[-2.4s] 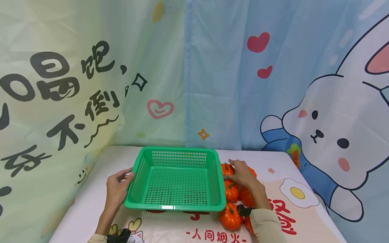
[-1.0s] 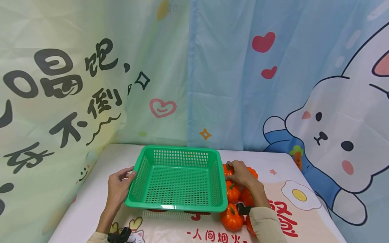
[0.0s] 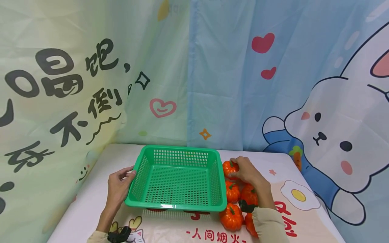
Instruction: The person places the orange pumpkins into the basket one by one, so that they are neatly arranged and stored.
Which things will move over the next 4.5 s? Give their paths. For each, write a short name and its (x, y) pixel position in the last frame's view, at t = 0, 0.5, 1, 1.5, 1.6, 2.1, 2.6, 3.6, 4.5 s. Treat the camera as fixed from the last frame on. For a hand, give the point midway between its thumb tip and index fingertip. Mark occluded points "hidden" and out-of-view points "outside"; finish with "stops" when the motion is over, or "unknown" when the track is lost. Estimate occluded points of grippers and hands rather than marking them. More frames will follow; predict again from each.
small orange pumpkin: (230, 169) (232, 169) (234, 169) (235, 169) (235, 169) (234, 169) (228, 168) (210, 171) (189, 181)
right hand: (231, 170) (233, 169) (235, 167) (236, 168) (236, 168) (235, 167) (230, 165) (212, 169) (191, 183)

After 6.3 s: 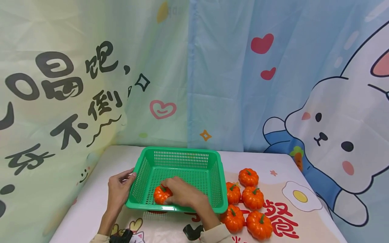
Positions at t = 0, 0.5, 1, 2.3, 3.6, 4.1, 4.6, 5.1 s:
small orange pumpkin: (163, 194) (158, 196) (154, 196) stops
right hand: (169, 197) (165, 198) (160, 198) (159, 198) (171, 182) (182, 175) (198, 167) (218, 163)

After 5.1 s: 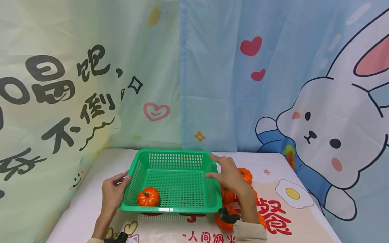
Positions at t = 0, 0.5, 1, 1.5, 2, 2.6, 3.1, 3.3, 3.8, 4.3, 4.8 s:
right hand: (212, 163) (222, 165) (231, 166) (237, 168) (241, 170) (244, 172) (245, 172) (245, 173) (245, 173) (245, 171) (244, 168)

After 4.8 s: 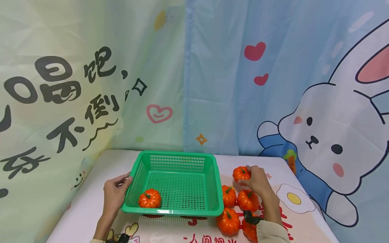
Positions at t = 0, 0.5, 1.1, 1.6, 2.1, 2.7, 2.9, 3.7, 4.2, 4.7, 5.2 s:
small orange pumpkin: (242, 175) (241, 172) (239, 169) (235, 167) (229, 163) (215, 163) (209, 164) (189, 168) (180, 170) (171, 172) (165, 173)
right hand: (245, 172) (245, 170) (242, 168) (238, 164) (231, 161) (216, 162) (211, 162) (191, 170) (183, 172) (175, 173) (169, 175)

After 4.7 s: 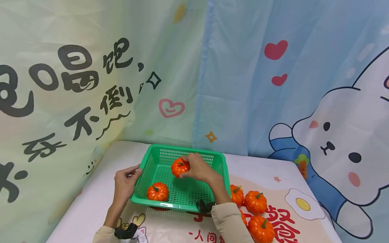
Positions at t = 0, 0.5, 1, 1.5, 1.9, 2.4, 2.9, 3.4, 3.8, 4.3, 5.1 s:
small orange pumpkin: (181, 168) (174, 169) (169, 170) (167, 172) (166, 173) stops
right hand: (184, 169) (178, 170) (173, 171) (171, 172) (170, 171) (167, 171) (168, 171) (172, 168) (180, 164) (197, 163) (215, 163)

